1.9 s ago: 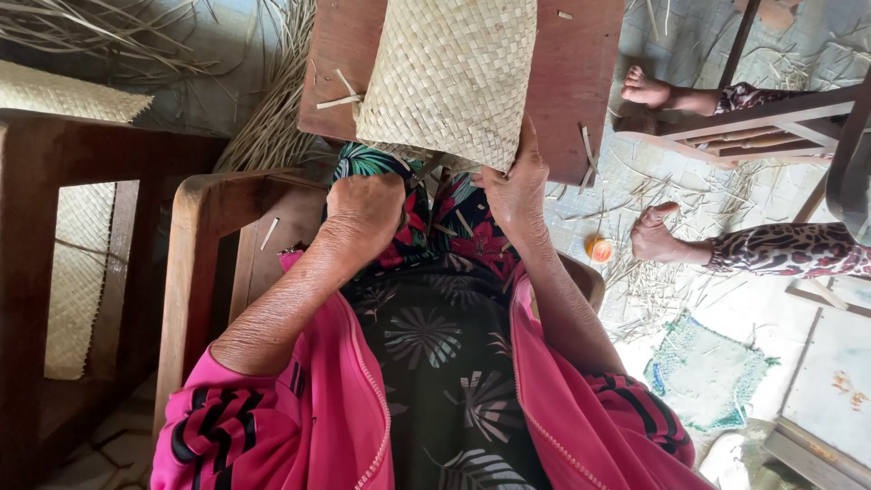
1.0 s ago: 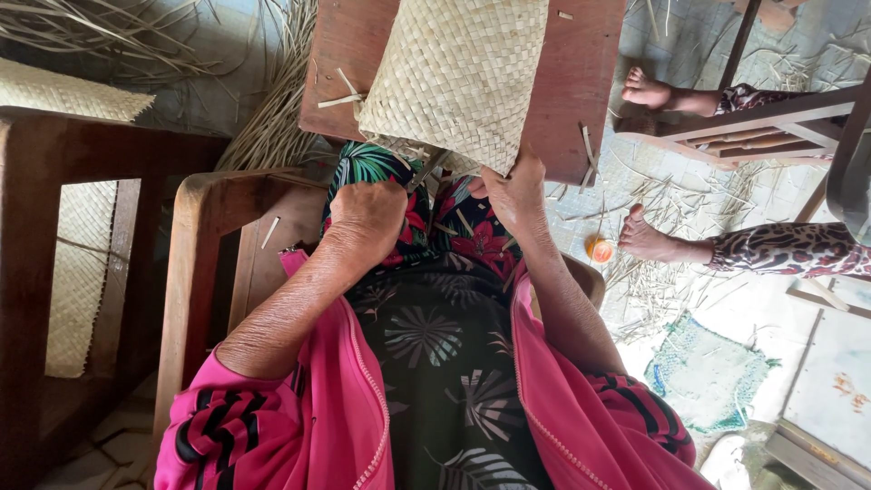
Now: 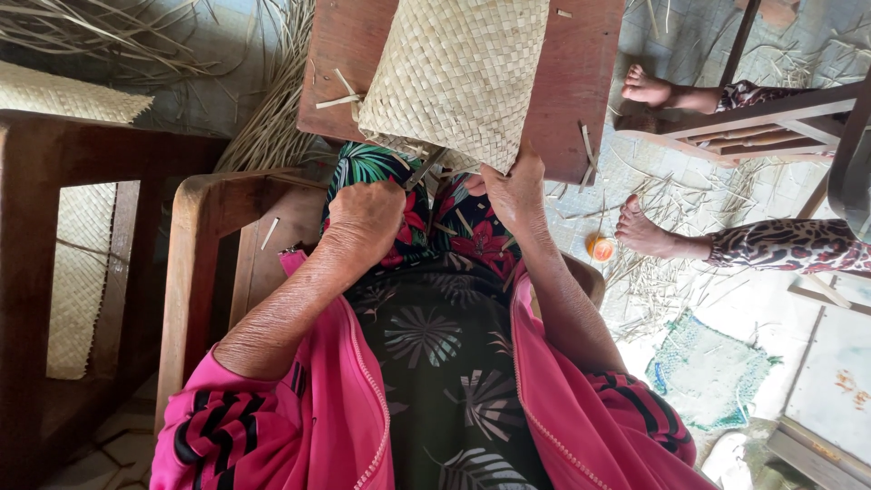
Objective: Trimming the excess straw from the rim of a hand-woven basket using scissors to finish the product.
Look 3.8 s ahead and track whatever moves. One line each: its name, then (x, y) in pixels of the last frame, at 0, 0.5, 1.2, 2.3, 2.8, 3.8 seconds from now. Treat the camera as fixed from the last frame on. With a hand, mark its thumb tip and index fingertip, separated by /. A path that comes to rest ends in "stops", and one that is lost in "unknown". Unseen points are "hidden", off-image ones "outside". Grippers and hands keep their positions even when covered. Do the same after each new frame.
woven straw basket: (456, 76) (457, 78) (460, 79) (460, 83) (476, 81) (464, 76)
black-handled scissors: (414, 178) (412, 180) (400, 183) (399, 205) (399, 195) (399, 185)
left hand: (390, 212)/(380, 218) (377, 206)/(382, 211) (368, 208)/(369, 211) (370, 230)/(369, 221) (375, 231)/(370, 215) (370, 222)/(365, 208)
right hand: (487, 166)/(489, 148) (488, 167)/(491, 148) (491, 166)/(494, 146) (485, 162)/(494, 140) (469, 162)/(464, 169) (492, 158)/(496, 141)

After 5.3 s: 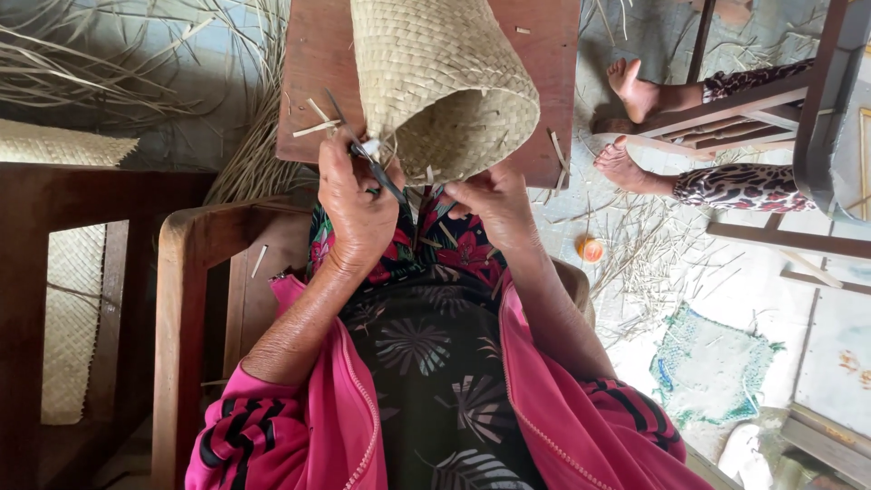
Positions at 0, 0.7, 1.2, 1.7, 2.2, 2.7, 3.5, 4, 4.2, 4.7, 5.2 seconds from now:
woven straw basket: (438, 84) (450, 91) (447, 85) (467, 84) (711, 187) (457, 98) (442, 100) (445, 100) stops
black-handled scissors: (358, 147) (369, 162) (337, 130) (357, 145) (319, 152) (306, 150) (369, 158) (352, 149) (356, 151) (370, 160) (369, 161)
left hand: (383, 162)/(353, 130) (397, 178)/(364, 147) (390, 151)/(357, 122) (411, 175)/(374, 131) (375, 183)/(353, 150) (367, 170)/(338, 144) (396, 172)/(362, 129) (388, 179)/(359, 139) (392, 184)/(366, 144) (404, 193)/(377, 146) (401, 191)/(376, 153)
right hand: (447, 189)/(454, 162) (496, 143)/(489, 148) (483, 178)/(479, 166) (502, 159)/(516, 120) (608, 147)/(585, 159) (566, 143)/(545, 117) (501, 152)/(512, 134) (455, 178)/(458, 173) (454, 178)/(458, 173) (453, 176)/(460, 178) (462, 160)/(466, 168)

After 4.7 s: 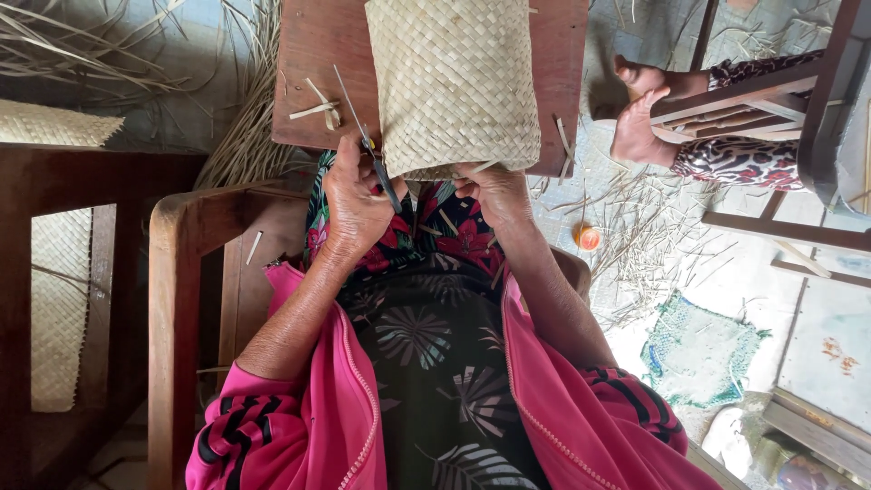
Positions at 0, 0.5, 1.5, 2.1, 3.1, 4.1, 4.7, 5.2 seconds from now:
woven straw basket: (455, 84) (450, 85) (442, 81) (449, 77) (455, 77) (429, 75) stops
black-handled scissors: (369, 144) (367, 145) (362, 142) (371, 148) (343, 150) (415, 192) stops
left hand: (403, 179)/(376, 130) (400, 177)/(375, 136) (395, 178)/(365, 127) (401, 164)/(373, 128) (387, 186)/(342, 153) (383, 219)/(384, 220) (379, 214)/(383, 219) (377, 216)/(384, 222)
right hand: (454, 161)/(461, 164) (464, 145)/(468, 153) (477, 173)/(476, 160) (461, 159)/(466, 145) (473, 157)/(473, 154) (461, 157)/(465, 149) (456, 155)/(462, 137) (457, 157)/(461, 141)

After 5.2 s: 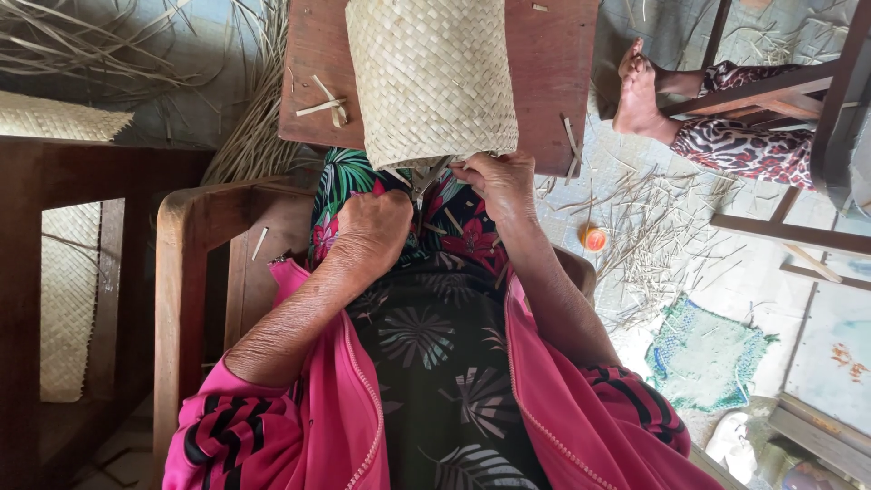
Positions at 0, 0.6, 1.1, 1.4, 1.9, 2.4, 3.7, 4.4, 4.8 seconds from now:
woven straw basket: (433, 79) (437, 79) (439, 79) (434, 79) (441, 79) (433, 80) (443, 80) (451, 76) (443, 78)
right hand: (464, 158)/(469, 142) (461, 154)/(467, 145) (466, 159)/(472, 147) (467, 159)/(473, 145) (468, 158)/(474, 149) (466, 159)/(470, 162) (462, 156)/(469, 154) (463, 154)/(471, 147) (461, 157)/(471, 148)

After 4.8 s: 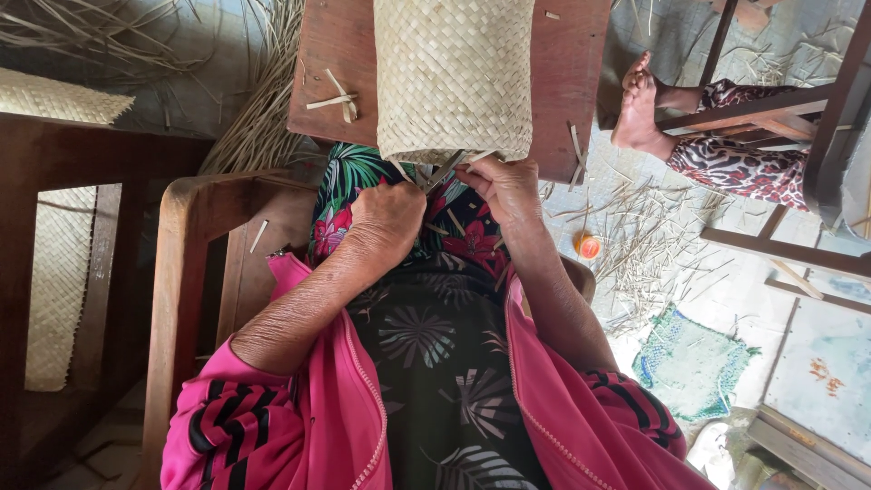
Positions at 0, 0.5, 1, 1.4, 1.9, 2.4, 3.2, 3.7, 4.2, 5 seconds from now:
woven straw basket: (453, 78) (440, 84) (444, 84) (445, 82) (450, 88) (453, 84) (454, 80) (444, 78) (435, 93) (447, 80)
black-handled scissors: (430, 182) (424, 186) (424, 186) (422, 189) (408, 187) (411, 187) (386, 183) (393, 179) (401, 184) (414, 192)
left hand: (393, 207)/(401, 213) (389, 209)/(395, 206) (393, 207)/(397, 212) (389, 208)/(396, 218) (376, 202)/(379, 208) (377, 206)/(380, 212) (349, 215)/(350, 218) (355, 211)/(358, 214) (351, 200)/(354, 204) (373, 214)/(377, 216)
right hand: (467, 157)/(477, 148) (465, 165)/(473, 152) (467, 165)/(474, 150) (467, 162)/(475, 146) (480, 163)/(471, 148) (470, 163)/(472, 148) (476, 160)/(481, 153) (464, 157)/(466, 141) (473, 157)/(484, 132) (478, 146)/(488, 155)

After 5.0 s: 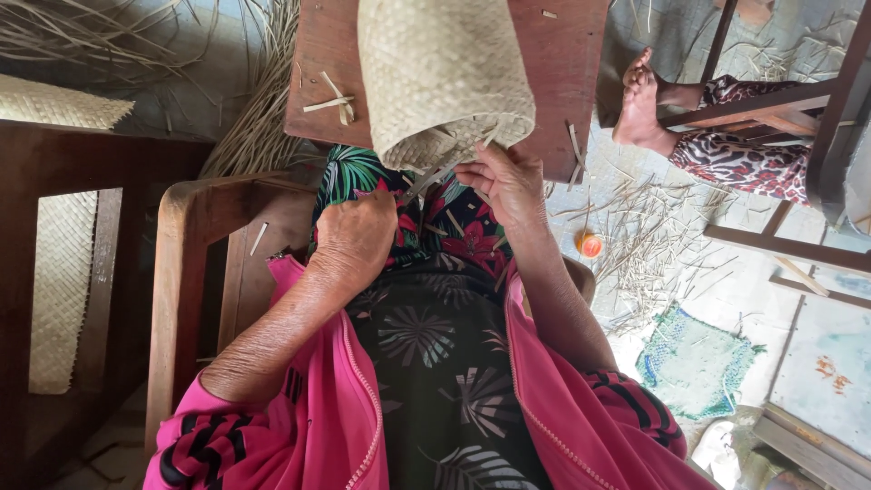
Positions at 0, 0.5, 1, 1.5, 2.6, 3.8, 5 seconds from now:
woven straw basket: (444, 79) (429, 84) (428, 84) (434, 87) (429, 90) (452, 80) (408, 79)
black-handled scissors: (412, 192) (411, 182) (419, 185) (419, 186) (415, 192) (389, 172) (421, 170)
left hand: (371, 215)/(375, 216) (369, 209)/(375, 217) (377, 212)/(382, 219) (381, 212)/(384, 218) (385, 210)/(388, 221) (363, 205)/(360, 199) (384, 175)/(386, 175)
right hand: (475, 145)/(486, 154) (468, 157)/(474, 152) (460, 166)/(464, 156) (460, 171)/(461, 156) (455, 171)/(459, 148) (461, 158)/(471, 139) (466, 146)/(463, 129)

